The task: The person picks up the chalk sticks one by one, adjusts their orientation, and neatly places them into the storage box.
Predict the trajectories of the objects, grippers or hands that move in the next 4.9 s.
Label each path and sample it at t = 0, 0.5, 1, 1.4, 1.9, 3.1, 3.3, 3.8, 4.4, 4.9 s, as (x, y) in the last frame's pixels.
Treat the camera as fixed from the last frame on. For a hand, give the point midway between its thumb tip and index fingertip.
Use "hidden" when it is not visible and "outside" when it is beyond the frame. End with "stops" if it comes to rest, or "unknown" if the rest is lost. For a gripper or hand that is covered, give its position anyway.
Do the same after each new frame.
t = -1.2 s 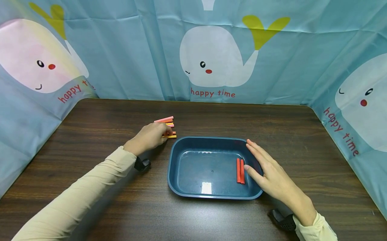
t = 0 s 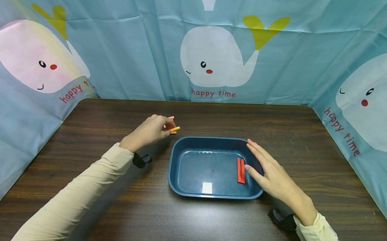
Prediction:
yellow chalk stick: (172, 130) (174, 126) (182, 127) (190, 131) (200, 136) (218, 146) (219, 149) (224, 155) (227, 161) (229, 165)
left hand: (169, 132) (170, 127) (179, 129) (186, 132) (198, 136) (217, 145) (219, 148) (224, 153) (228, 158) (232, 160)

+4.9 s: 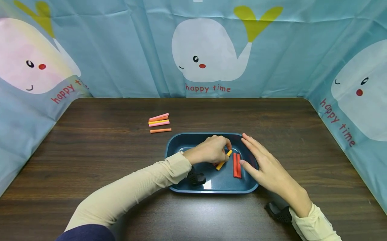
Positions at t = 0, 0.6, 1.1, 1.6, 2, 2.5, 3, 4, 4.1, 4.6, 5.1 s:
yellow chalk stick: (224, 161) (228, 163) (229, 165) stops
left hand: (227, 155) (229, 157) (229, 157) (230, 159) (227, 160) (221, 156) (215, 151) (193, 136) (190, 135) (179, 131) (168, 126)

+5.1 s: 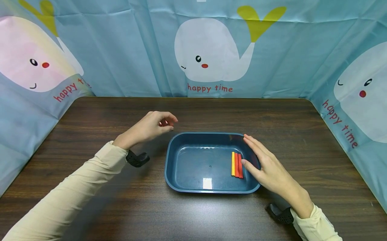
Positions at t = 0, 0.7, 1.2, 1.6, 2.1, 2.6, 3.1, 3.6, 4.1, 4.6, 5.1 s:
yellow chalk stick: (162, 121) (162, 121) (162, 121) (162, 121) (165, 122) (164, 122) (165, 121) (168, 121) (169, 120) (170, 122) (159, 129)
left hand: (170, 126) (163, 121) (161, 120) (160, 121) (160, 122) (159, 122) (162, 120) (165, 121) (168, 121) (173, 122) (177, 127)

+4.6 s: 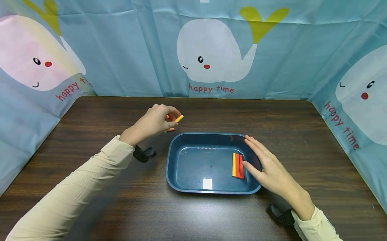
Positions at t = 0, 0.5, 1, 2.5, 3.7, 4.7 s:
yellow chalk stick: (175, 122) (178, 129) (180, 135) (212, 155) (226, 163) (227, 164)
left hand: (174, 122) (179, 127) (182, 132) (216, 150) (227, 156) (223, 156)

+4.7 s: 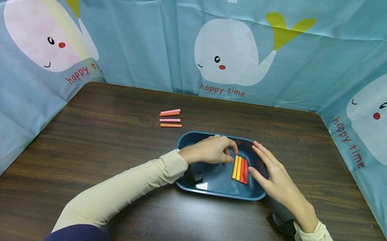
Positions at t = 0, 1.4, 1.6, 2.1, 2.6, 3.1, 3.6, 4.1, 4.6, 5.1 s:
orange chalk stick: (171, 126) (171, 126) (171, 126) (171, 126) (171, 126) (171, 126) (175, 125) (173, 125) (176, 125) (180, 125)
left hand: (232, 159) (189, 131) (182, 128) (174, 126) (172, 124) (171, 124) (169, 126) (168, 126) (172, 126) (176, 126)

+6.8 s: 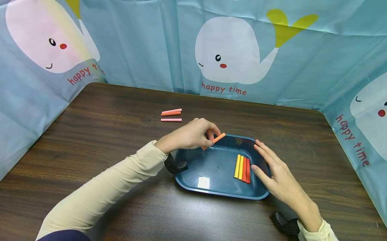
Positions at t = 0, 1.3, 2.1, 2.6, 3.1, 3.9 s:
orange chalk stick: (214, 141) (229, 157) (231, 164) (235, 166) stops
left hand: (212, 141) (232, 156) (233, 157) (236, 156) (231, 153) (219, 136)

